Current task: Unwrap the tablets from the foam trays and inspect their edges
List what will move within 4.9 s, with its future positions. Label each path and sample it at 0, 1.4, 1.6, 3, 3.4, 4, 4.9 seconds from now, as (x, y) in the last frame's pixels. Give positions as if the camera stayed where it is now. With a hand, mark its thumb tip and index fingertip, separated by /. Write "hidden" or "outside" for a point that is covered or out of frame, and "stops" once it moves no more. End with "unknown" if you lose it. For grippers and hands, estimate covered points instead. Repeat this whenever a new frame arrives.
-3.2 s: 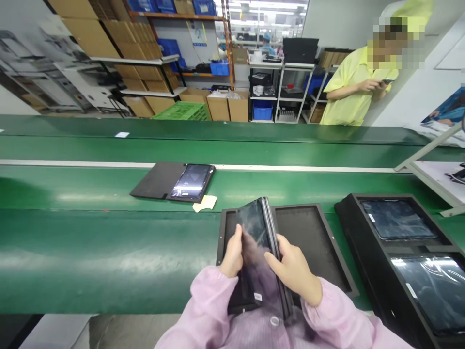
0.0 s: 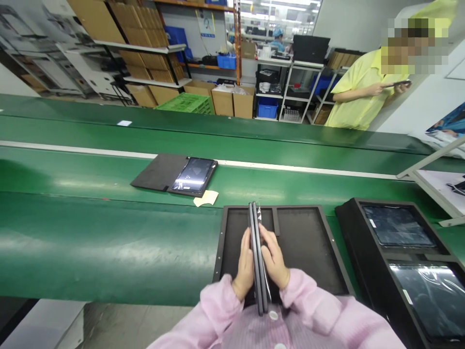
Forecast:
grey tablet in clear film: (256, 257) (255, 233) (260, 249) (283, 288) (283, 287) (308, 231) hidden
grey tablet in clear film: (262, 257) (262, 233) (268, 249) (291, 292) (291, 289) (318, 236) (283, 255)
right hand: (262, 241)/(259, 223) (260, 202)/(260, 191) (268, 224)/(264, 211) (284, 210)/(278, 207) (290, 270)/(266, 272) unknown

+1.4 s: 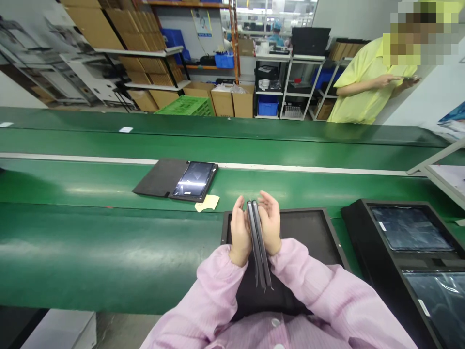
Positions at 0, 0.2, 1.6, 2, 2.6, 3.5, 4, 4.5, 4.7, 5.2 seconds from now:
grey tablet in clear film: (256, 244) (261, 263) (286, 306) (285, 309) (312, 242) hidden hidden (218, 259) (228, 262) (262, 267)
grey tablet in clear film: (262, 244) (269, 264) (295, 311) (293, 313) (323, 248) (284, 272) (284, 274) (324, 234) (314, 259) (326, 268)
left hand: (242, 210)/(244, 200) (252, 238)/(247, 216) (276, 220)/(285, 223) unknown
right hand: (260, 210)/(260, 198) (268, 235)/(263, 221) (285, 221)/(279, 216) (292, 292)/(266, 291) unknown

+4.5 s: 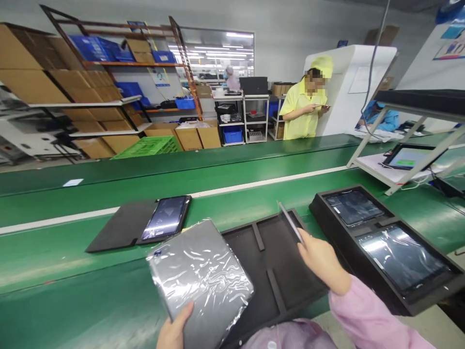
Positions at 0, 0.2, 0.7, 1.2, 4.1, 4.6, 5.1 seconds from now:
grey tablet in clear film: (201, 284) (212, 282) (242, 270) (268, 264) hidden hidden hidden
grey tablet in clear film: (292, 227) (294, 255) (293, 251) (293, 251) hidden hidden hidden
black foam tray with notched divider: (372, 227) (372, 227) (372, 227) (372, 227) (372, 227) (313, 253) (266, 273)
left hand: (200, 299)/(196, 296) (206, 296)/(203, 293) (229, 299)/(227, 284) (250, 309)/(248, 288) unknown
right hand: (301, 245)/(295, 232) (280, 264)/(274, 251) (269, 240)/(283, 248) (213, 309)/outside (440, 278)/(450, 277) (443, 279)/(452, 281) (335, 241)/(335, 237)

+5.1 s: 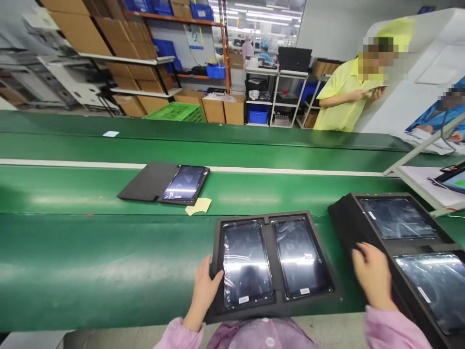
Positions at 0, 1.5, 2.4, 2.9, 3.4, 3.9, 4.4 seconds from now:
left hand: (219, 268)/(211, 255) (222, 272)/(223, 274) (224, 250)/(204, 241) (278, 284)/(290, 274) (283, 271)/(286, 269) (268, 255)/(278, 241) (266, 253)/(279, 247)
right hand: (356, 254)/(356, 249) (275, 276)/(264, 274) (262, 284)/(257, 274) (300, 221)/(299, 219) (333, 276)/(325, 271) (308, 265)/(304, 250) (314, 229)/(311, 227)

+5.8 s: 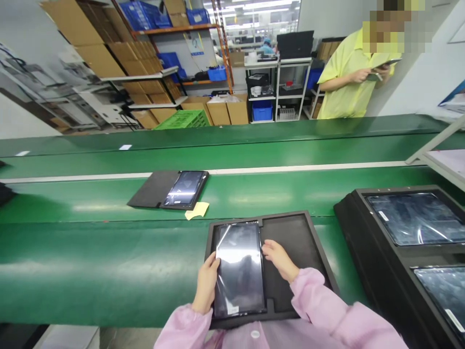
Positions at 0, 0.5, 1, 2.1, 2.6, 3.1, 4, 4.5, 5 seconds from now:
grey tablet in clear film: (240, 262) (245, 261) (253, 260) (270, 254) (245, 273) (247, 271) (248, 269) (250, 273) (254, 273)
grey tablet in clear film: (239, 269) (235, 272) (252, 253) (247, 260) (240, 274) (242, 272) (243, 269) (245, 273) (247, 274)
left hand: (221, 257)/(220, 250) (217, 255)/(210, 250) (232, 270)/(227, 258) (225, 234)/(233, 236) (228, 227)/(230, 218) (234, 224)/(234, 217) (237, 228)/(234, 216) (240, 237)/(236, 216) (250, 260)/(241, 226)
right hand: (262, 247)/(262, 243) (243, 248)/(248, 246) (268, 258)/(270, 242) (264, 267)/(267, 262) (239, 238)/(240, 238) (237, 223)/(234, 217) (239, 230)/(235, 216) (242, 240)/(236, 216) (249, 262)/(244, 226)

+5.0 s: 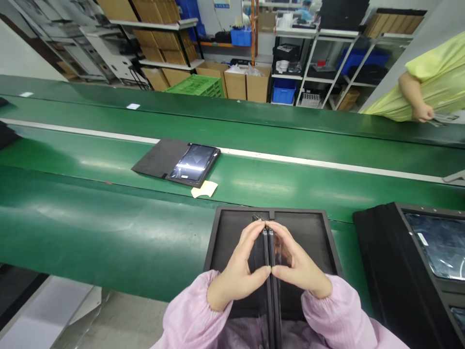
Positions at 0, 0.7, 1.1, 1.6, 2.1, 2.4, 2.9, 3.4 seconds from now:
grey tablet in clear film: (275, 286) (275, 277) (271, 277) (264, 271) (278, 308) (278, 295) (272, 247) (314, 306)
grey tablet in clear film: (269, 286) (268, 277) (266, 276) (258, 271) (271, 307) (271, 294) (265, 246) (301, 303)
left hand: (269, 266)/(265, 226) (265, 249)/(266, 227) (259, 224)/(261, 218) (251, 263)/(249, 240) (262, 241)/(272, 220) (261, 227)/(270, 212) (261, 236)/(259, 213) (291, 276)/(299, 229)
right hand: (270, 270)/(268, 226) (271, 268)/(268, 225) (265, 252)/(263, 214) (267, 260)/(264, 238) (278, 236)/(271, 215) (274, 224)/(268, 208) (273, 241)/(271, 218) (310, 270)/(309, 229)

